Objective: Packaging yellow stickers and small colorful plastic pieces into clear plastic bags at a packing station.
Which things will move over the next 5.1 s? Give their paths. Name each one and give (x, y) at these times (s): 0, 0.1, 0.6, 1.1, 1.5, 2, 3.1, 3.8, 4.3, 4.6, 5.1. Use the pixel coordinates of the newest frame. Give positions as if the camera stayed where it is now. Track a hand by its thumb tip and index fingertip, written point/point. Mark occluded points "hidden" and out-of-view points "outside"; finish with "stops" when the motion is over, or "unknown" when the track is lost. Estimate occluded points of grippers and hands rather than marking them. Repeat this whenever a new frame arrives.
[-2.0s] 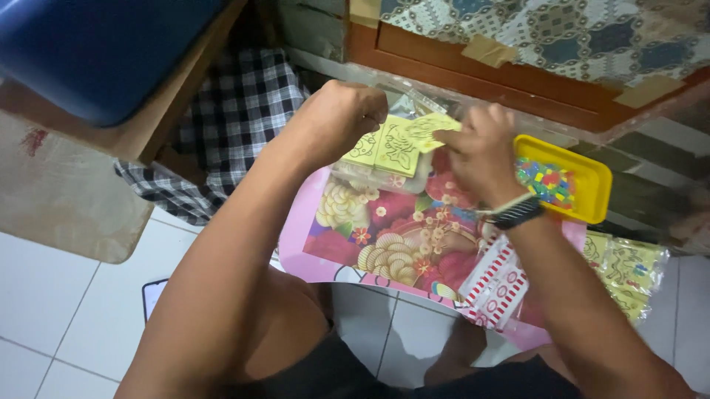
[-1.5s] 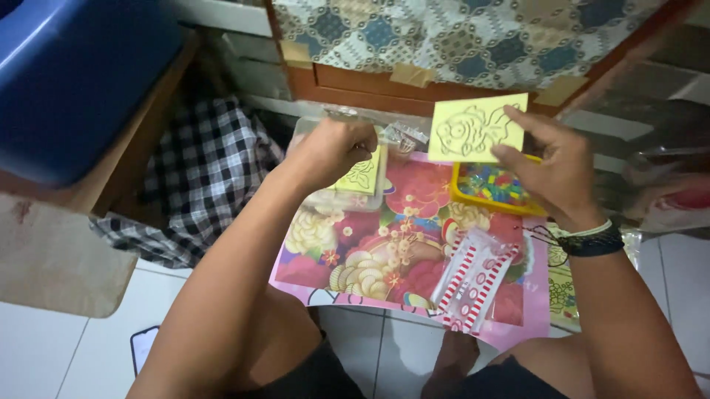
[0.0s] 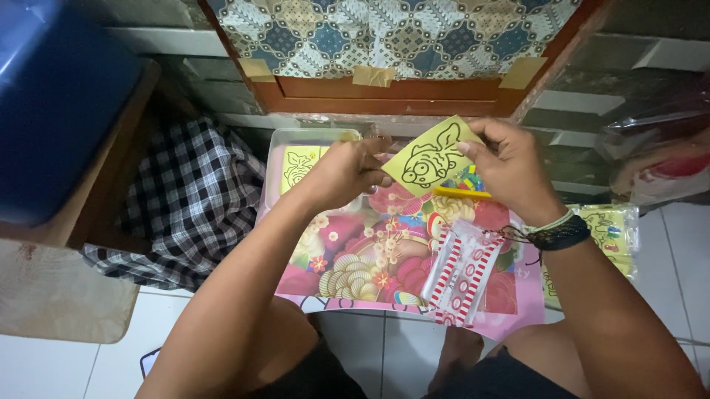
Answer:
yellow fish sticker card: (433, 155) (427, 162) (413, 168) (402, 168) (383, 197) (397, 168) (394, 134) (373, 130) (365, 129) stops
clear plastic bag: (384, 155) (388, 156) (402, 176) (399, 176) (387, 185) (405, 155) (414, 129) (394, 126) (386, 124) stops
left hand: (385, 183)/(393, 157) (387, 184)/(393, 162) (397, 192)/(408, 156) (400, 181)/(403, 149) (403, 173)/(404, 119) (393, 191)/(393, 157) (376, 139)/(371, 117) (353, 135)/(347, 115) (345, 135)/(339, 114) stops
right hand: (463, 145)/(458, 137) (454, 153)/(450, 142) (435, 155)/(431, 145) (419, 162)/(425, 148) (407, 185)/(402, 156) (433, 159)/(435, 140) (447, 148)/(451, 149) (463, 163)/(453, 157) (479, 155)/(475, 156) (484, 157)/(477, 152) (498, 138)/(497, 132)

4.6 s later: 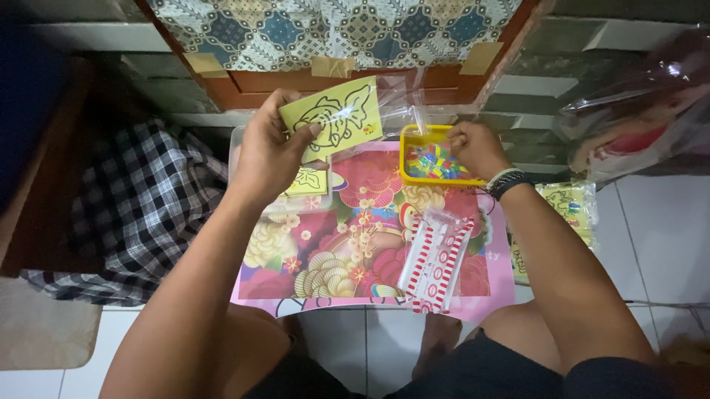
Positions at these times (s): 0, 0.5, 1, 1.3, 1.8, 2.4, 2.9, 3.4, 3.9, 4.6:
yellow fish sticker card: (333, 119) (333, 120) (358, 124) (377, 139) (377, 143) (369, 129) (362, 122) (284, 99) (252, 97) (253, 95)
clear plastic bag: (355, 113) (355, 114) (379, 119) (392, 134) (392, 140) (387, 123) (382, 118) (305, 92) (273, 89) (276, 86)
small packet of colorful pieces: hidden (465, 127) (446, 119) (425, 126) (379, 144) (356, 135) (344, 127) (268, 111) (234, 110) (235, 110)
left hand: (311, 127)/(305, 105) (309, 126)/(303, 105) (345, 134)/(337, 109) (362, 146)/(356, 119) (380, 148)/(367, 128) (370, 135)/(354, 122) (356, 126)/(347, 105) (280, 106)/(267, 88) (245, 107)/(232, 88) (246, 105)/(235, 85)
right hand: (456, 145)/(449, 141) (469, 126)/(467, 120) (455, 118)/(456, 105) (421, 137)/(431, 130) (405, 146)/(403, 141) (408, 146)/(405, 144) (414, 138)/(417, 142) (367, 141)/(365, 136) (348, 128)/(359, 133) (355, 126)/(350, 123)

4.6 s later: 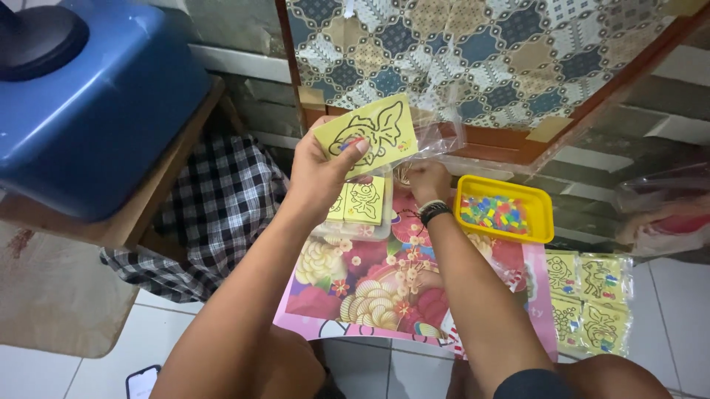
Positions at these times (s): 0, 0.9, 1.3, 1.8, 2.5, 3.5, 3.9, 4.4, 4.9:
yellow fish sticker card: (368, 135) (414, 160) (446, 190) (453, 189) (447, 184) (454, 185) (468, 203) (469, 208) (462, 204)
clear plastic bag: (389, 131) (436, 159) (472, 191) (476, 190) (472, 186) (476, 188) (484, 205) (485, 210) (476, 206)
small packet of colorful pieces: (351, 144) (397, 163) (432, 186) (438, 184) (430, 181) (440, 183) (452, 198) stops
wooden toothpick: hidden (529, 167) (511, 196) (509, 184) (528, 175) (504, 207) (493, 207) (490, 209) hidden
left hand: (363, 142)/(354, 125) (407, 168)/(399, 153) (441, 192)/(432, 179) (446, 189)/(437, 182) (440, 186)/(431, 177) (452, 186)/(440, 177) (460, 205)/(452, 193) stops
right hand: (415, 172)/(410, 169) (529, 178)/(537, 168) (505, 204)/(511, 189) (517, 212)/(517, 196) (547, 189)/(546, 177) (523, 216)/(523, 200) (516, 219)/(516, 204) (514, 221)/(511, 213) (495, 217)/(485, 203)

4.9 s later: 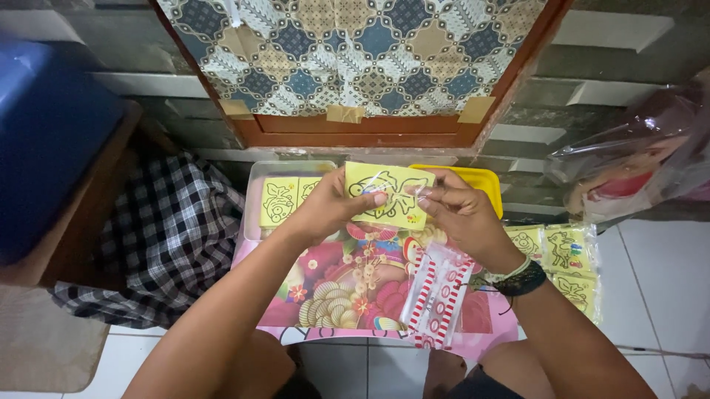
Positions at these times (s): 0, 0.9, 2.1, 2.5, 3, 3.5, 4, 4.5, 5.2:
yellow fish sticker card: (388, 195) (379, 179) (380, 166) (383, 213) (385, 210) (390, 215) (396, 220) (392, 214) (387, 216)
clear plastic bag: (403, 195) (398, 179) (401, 160) (388, 201) (389, 193) (394, 198) (396, 213) (392, 211) (387, 212)
small packet of colorful pieces: (374, 193) (367, 177) hidden (383, 230) (392, 229) (401, 236) (410, 241) (407, 235) (399, 229)
left hand: (383, 198)/(376, 186) (380, 178)/(369, 169) (380, 175)/(368, 163) (394, 195)/(385, 176) (383, 177)/(384, 190) (374, 172)/(383, 157) (390, 197)/(404, 180) (388, 201)/(391, 171) (379, 206)/(387, 190)
right hand: (421, 204)/(411, 191) (415, 205)/(411, 179) (425, 182)/(428, 177) (411, 202)/(410, 196) (426, 188)/(419, 182) (430, 185)/(424, 180) (433, 185)/(431, 175) (413, 203)/(416, 172) (415, 207)/(413, 190)

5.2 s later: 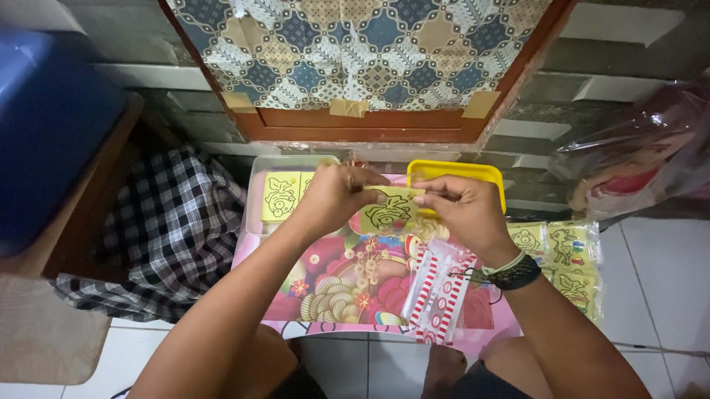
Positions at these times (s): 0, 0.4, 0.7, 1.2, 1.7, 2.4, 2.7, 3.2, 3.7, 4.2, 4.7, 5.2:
yellow fish sticker card: (390, 211) (391, 203) (396, 210) (402, 203) (405, 196) (551, 176) (620, 234) (566, 247) stops
clear plastic bag: (390, 207) (393, 200) (397, 206) (402, 201) (406, 194) (552, 174) (621, 233) (567, 246) stops
small packet of colorful pieces: (403, 224) (407, 225) (410, 226) (420, 224) (428, 219) (579, 206) (642, 255) (580, 267) (578, 264) (576, 260) stops
left hand: (382, 200)/(391, 185) (381, 195)/(383, 186) (380, 194)/(377, 190) (383, 183)/(379, 188) (389, 183)/(374, 192) (402, 173)/(404, 183) (371, 177)/(373, 183) (333, 169)/(332, 170) (376, 178)/(378, 179) (408, 194)/(400, 191) (379, 229)/(357, 224) (330, 231)/(309, 230)
right hand: (419, 202)/(417, 185) (419, 202)/(421, 196) (424, 195)/(428, 193) (433, 187)/(431, 182) (432, 189)/(434, 188) (581, 179)/(588, 176) (646, 234)/(652, 231) (589, 262)/(585, 256) (586, 253)/(598, 246) (567, 242)/(573, 248) (483, 242)/(475, 245) (428, 261)/(436, 243)

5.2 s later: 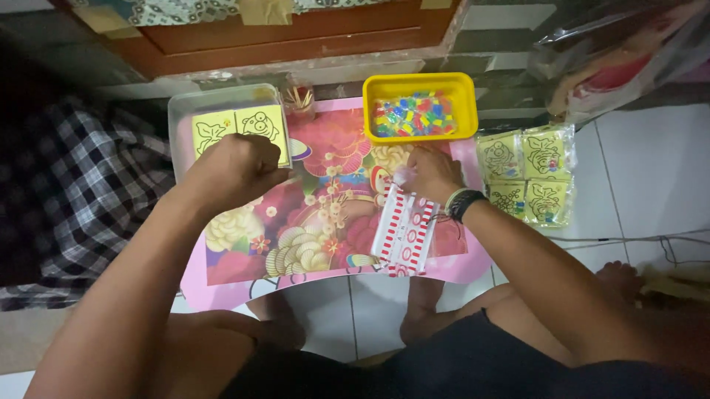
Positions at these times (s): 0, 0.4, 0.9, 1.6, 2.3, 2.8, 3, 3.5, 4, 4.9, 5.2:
clear plastic bag: (408, 216) (413, 213) (410, 204) (385, 125) (318, 96) (324, 110) (331, 112) (259, 57) (314, 98) (331, 109) (323, 103)
left hand: (284, 175)/(257, 177) (281, 185)/(253, 188) (275, 168)/(242, 174) (369, 147)/(374, 143) (303, 101)/(296, 70) (303, 108)/(297, 90) (320, 126)/(315, 95) (285, 83)/(271, 55) (332, 125)/(308, 65) (312, 129)/(309, 105) (300, 107)/(300, 81)
right hand: (402, 191)/(410, 170) (423, 174)/(416, 171) (419, 164)/(412, 163) (381, 93)/(387, 95) (336, 110)/(338, 103) (332, 99)/(337, 78) (338, 89)/(351, 83) (383, 95)/(391, 82) (344, 106)/(350, 103) (355, 116)/(348, 107) (363, 110)/(344, 101)

